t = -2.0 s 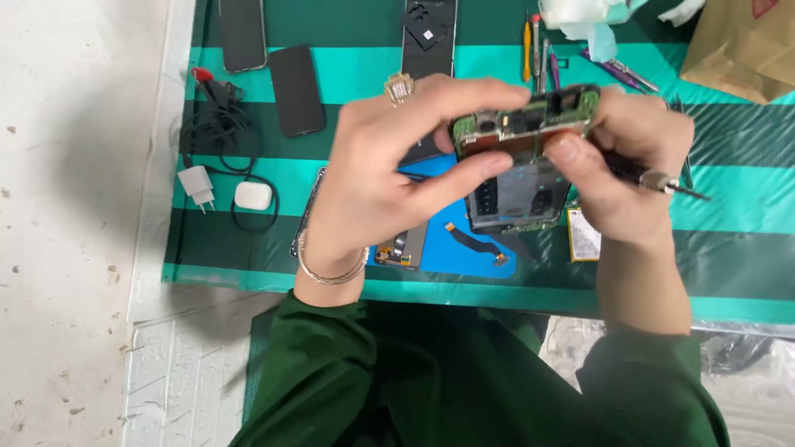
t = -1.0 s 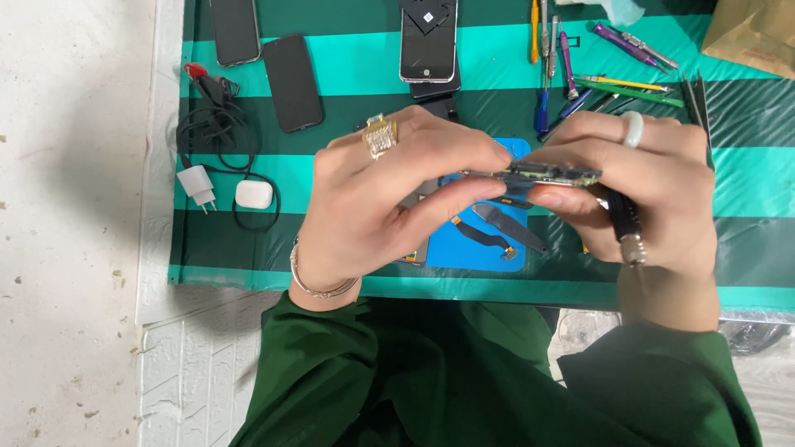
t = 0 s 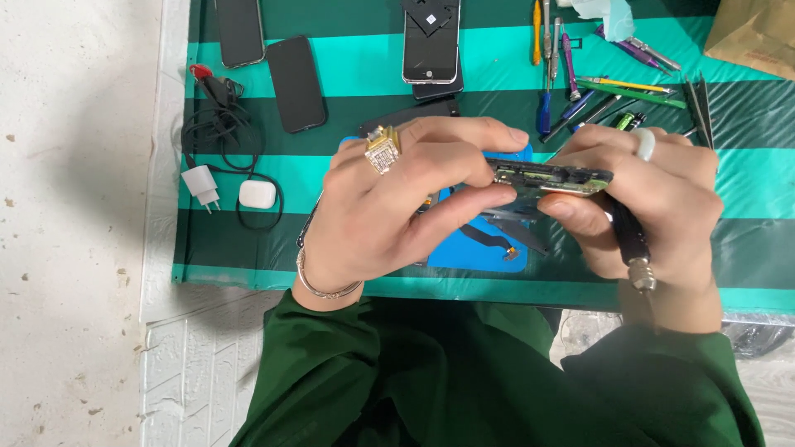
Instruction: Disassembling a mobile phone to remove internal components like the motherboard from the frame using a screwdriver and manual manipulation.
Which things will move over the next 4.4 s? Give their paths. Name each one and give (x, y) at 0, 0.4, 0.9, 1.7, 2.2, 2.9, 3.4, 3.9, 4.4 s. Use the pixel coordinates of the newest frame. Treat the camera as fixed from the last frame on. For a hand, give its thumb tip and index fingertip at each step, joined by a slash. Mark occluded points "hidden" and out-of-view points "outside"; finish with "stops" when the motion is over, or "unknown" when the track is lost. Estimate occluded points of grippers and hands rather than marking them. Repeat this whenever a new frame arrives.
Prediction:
phone frame with green motherboard: (537, 185) (527, 207) (527, 210) (535, 209) (548, 195) (542, 179) (577, 163) (585, 149) (521, 184)
black precision screwdriver: (634, 251) (670, 234) (668, 230) (679, 230) (641, 259) (597, 301) (590, 310) (585, 294) (587, 272)
left hand: (510, 195)/(481, 178) (517, 208)/(488, 158) (516, 206)/(499, 163) (508, 238)/(483, 177) (513, 205)/(493, 196) (502, 247)/(513, 240) (504, 255)/(508, 259) (492, 236)/(507, 238) (475, 207)/(473, 203)
right hand: (550, 204)/(559, 176) (564, 204)/(565, 176) (560, 215)/(558, 184) (572, 216)/(569, 187) (557, 217)/(551, 182) (587, 176)/(553, 174) (614, 203)/(575, 184) (577, 192)/(574, 169) (557, 235)/(538, 175)

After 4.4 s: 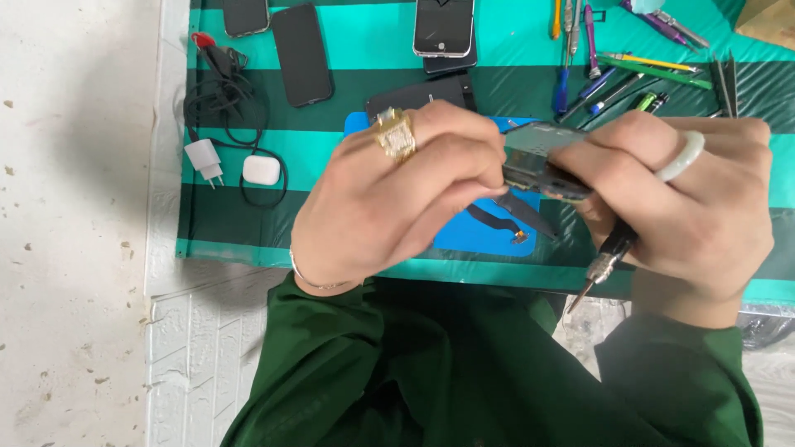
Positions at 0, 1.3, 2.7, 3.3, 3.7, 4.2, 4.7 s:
phone frame with green motherboard: (543, 158) (545, 190) (594, 192) (577, 185) (608, 172) (665, 209) (671, 227)
black precision screwdriver: (609, 255) (670, 198) (772, 184) (711, 260) (748, 249) outside outside
small black phone component: hidden (543, 134) (491, 114) (480, 135) (477, 167) hidden hidden
left hand: (493, 181)/(490, 177) (518, 144)/(526, 139) (484, 114)/(478, 107) (463, 134)/(449, 125) (447, 159)/(446, 155) (494, 129)/(507, 136) (474, 139)/(492, 149)
right hand: (580, 213)/(559, 151) (562, 175)/(618, 189) (632, 164)/(696, 183) (602, 210)/(621, 175) (634, 189)/(653, 162) (732, 193)/(718, 171) (744, 209)/(726, 189)

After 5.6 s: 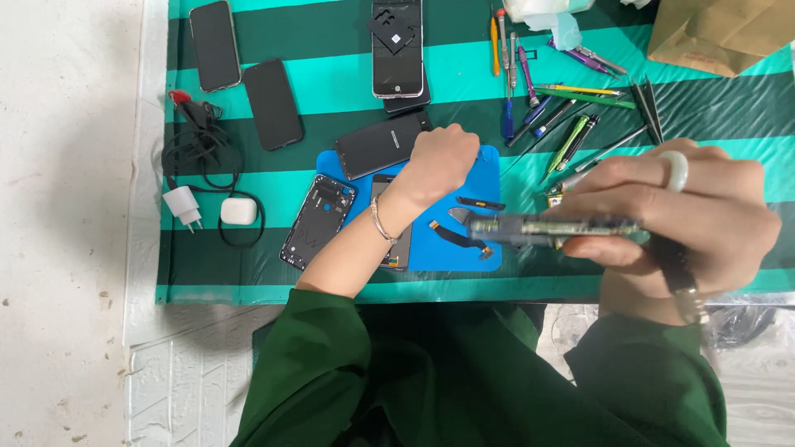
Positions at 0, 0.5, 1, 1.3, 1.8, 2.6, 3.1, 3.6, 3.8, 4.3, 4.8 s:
phone frame with green motherboard: (553, 227) (572, 238) (541, 214) (532, 206) (508, 188) (494, 161) (504, 157) (513, 169) (517, 181) (505, 179) (506, 177)
black precision screwdriver: (681, 283) (739, 241) (697, 211) (684, 209) (650, 203) (595, 224) (589, 238) (578, 252) (576, 260) (563, 272) (567, 269)
left hand: (441, 158)/(454, 166) (438, 157)/(450, 164) (417, 85)/(441, 79) (465, 198)/(449, 138) (467, 177)/(452, 150) (435, 142)/(433, 132) (432, 145)/(441, 139) (455, 165)/(433, 152) (461, 180)/(441, 158) (462, 173)/(450, 165) (458, 175)/(451, 166)
right hand: (569, 255)/(568, 203) (614, 231)/(619, 204) (576, 205)/(578, 182) (567, 197)/(572, 175) (545, 195)/(602, 187) (515, 178)/(561, 181) (520, 184)/(542, 150) (510, 198)/(532, 157) (514, 195)/(525, 153) (518, 198)/(522, 160) (516, 206)/(529, 163)

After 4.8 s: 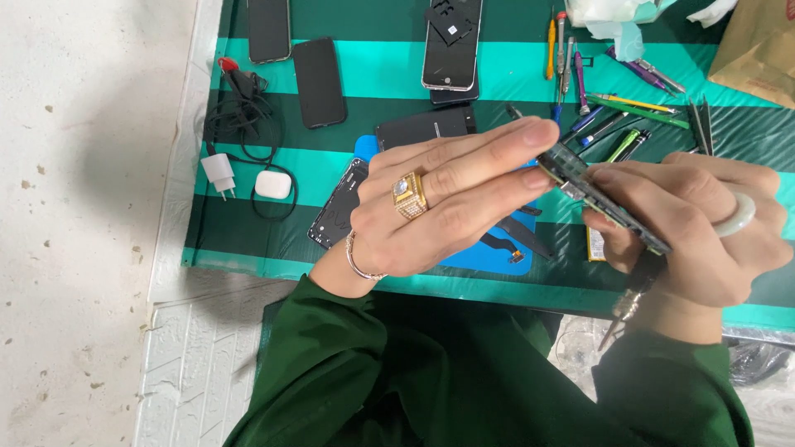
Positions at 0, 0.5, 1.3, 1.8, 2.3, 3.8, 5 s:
phone frame with green motherboard: (590, 186) (592, 167) (590, 158) (603, 185) (607, 184) (597, 164) (564, 185)
black precision screwdriver: (636, 288) (637, 259) (676, 250) (679, 279) (673, 274) (680, 258) (689, 235)
left hand: (543, 178)/(549, 168) (533, 154)/(535, 142) (537, 145)/(547, 135) (531, 181)/(549, 169) (529, 189)/(541, 174) (541, 157)/(532, 143) (498, 134)/(507, 160)
right hand: (589, 217)/(606, 175) (583, 189)/(600, 146) (595, 195)/(641, 160) (604, 207)/(623, 177) (608, 206)/(620, 172) (608, 185)/(636, 165) (594, 178)/(622, 190)

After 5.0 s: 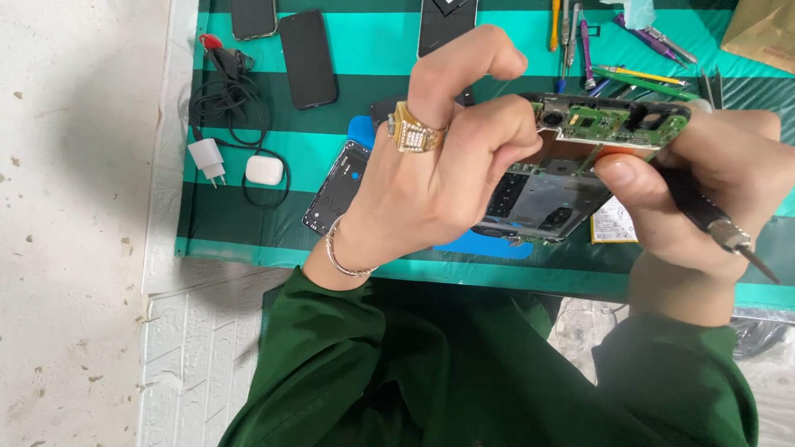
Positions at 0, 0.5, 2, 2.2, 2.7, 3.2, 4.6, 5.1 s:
phone frame with green motherboard: (574, 168) (580, 150) (553, 106) (553, 93) (552, 102) (581, 97) (556, 177) (562, 159)
black precision screwdriver: (711, 220) (694, 200) (581, 184) (580, 169) (600, 164) (745, 99) (717, 206) (709, 222)
left hand: (501, 112)/(512, 141) (551, 183)/(557, 178) (559, 92)/(557, 117) (560, 71)/(558, 98) (568, 86)/(565, 84) (523, 92)/(509, 44) (518, 168)/(535, 105) (514, 151)/(545, 95)
right hand: (607, 158)/(636, 171) (598, 146)/(681, 186) (572, 130)/(586, 122) (570, 115)/(603, 123) (564, 111)/(618, 129) (658, 58)/(666, 85) (607, 169)/(649, 151) (595, 187)/(613, 152)

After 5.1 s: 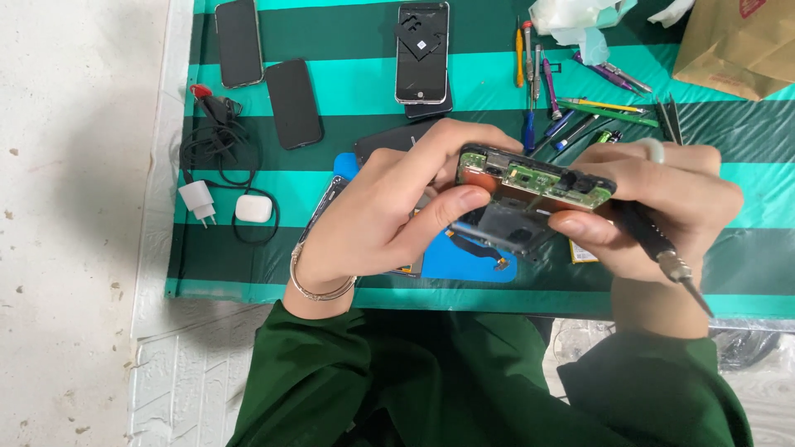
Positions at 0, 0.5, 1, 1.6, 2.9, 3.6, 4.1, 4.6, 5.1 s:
phone frame with green motherboard: (524, 196) (534, 199) (527, 202) (533, 210) (531, 157) (571, 171) (571, 161) (553, 147) (560, 151)
black precision screwdriver: (658, 247) (660, 251) (684, 229) (699, 199) (646, 183) (597, 306) (596, 286) (648, 239) (725, 202)
left hand: (478, 193)/(502, 142) (466, 189)/(509, 160) (497, 208)/(511, 124) (484, 217)/(514, 136) (507, 201)/(522, 145) (495, 190)/(556, 181) (501, 190)/(543, 165) (505, 196)/(492, 172) (514, 201)/(527, 131)
right hand: (556, 219)/(571, 186) (563, 202)/(547, 179) (570, 196)/(591, 186) (577, 177)/(593, 185) (574, 150)/(593, 105) (545, 208)/(564, 208) (558, 194)/(557, 196) (558, 174)/(639, 95) (579, 151)/(641, 142)

